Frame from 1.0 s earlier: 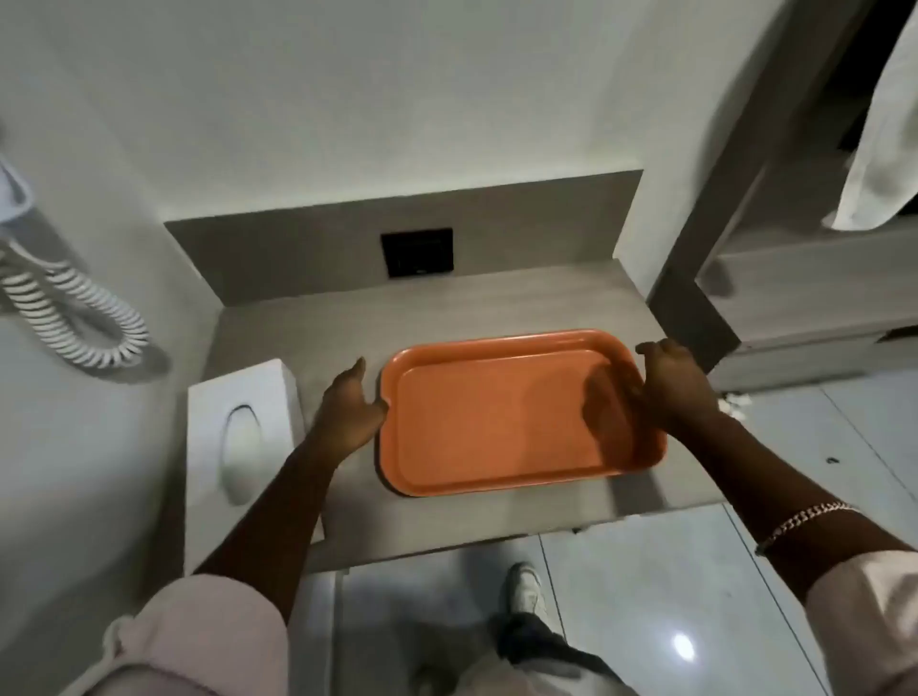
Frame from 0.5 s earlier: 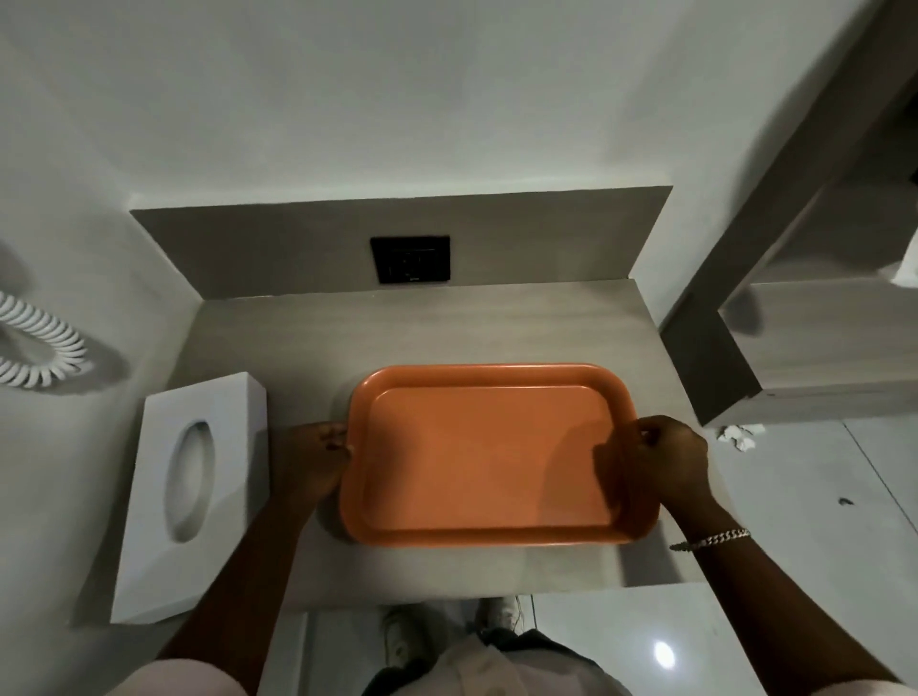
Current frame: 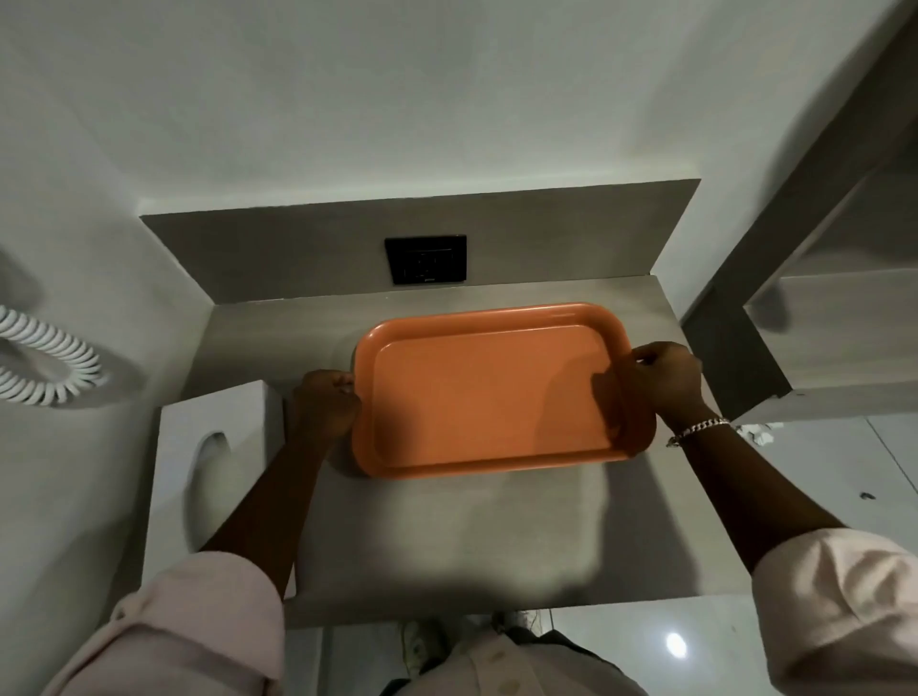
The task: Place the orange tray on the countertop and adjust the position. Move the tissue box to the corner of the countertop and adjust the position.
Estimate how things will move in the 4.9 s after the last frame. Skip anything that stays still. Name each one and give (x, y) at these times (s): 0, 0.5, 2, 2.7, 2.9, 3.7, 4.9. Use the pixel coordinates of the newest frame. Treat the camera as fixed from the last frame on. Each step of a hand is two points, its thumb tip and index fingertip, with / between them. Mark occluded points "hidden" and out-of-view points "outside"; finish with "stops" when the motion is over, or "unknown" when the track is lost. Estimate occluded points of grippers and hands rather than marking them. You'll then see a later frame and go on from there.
orange plastic tray: (501, 390) (496, 390) (490, 343) (501, 342) stops
white tissue box: (215, 488) (215, 488) (215, 488) (215, 488) (216, 498) (206, 417) (196, 401)
left hand: (354, 403)/(365, 393) (349, 399)/(363, 392) (469, 446)/(447, 391) (300, 482)/(220, 448) (285, 499)/(174, 492) (259, 433)/(163, 412) (266, 494)/(215, 439)
right hand: (634, 363)/(625, 367) (627, 374)/(617, 372) (493, 442)/(516, 388) (340, 535)/(325, 465) (334, 557)/(302, 481) (325, 560)/(307, 491) (254, 442)/(221, 397)

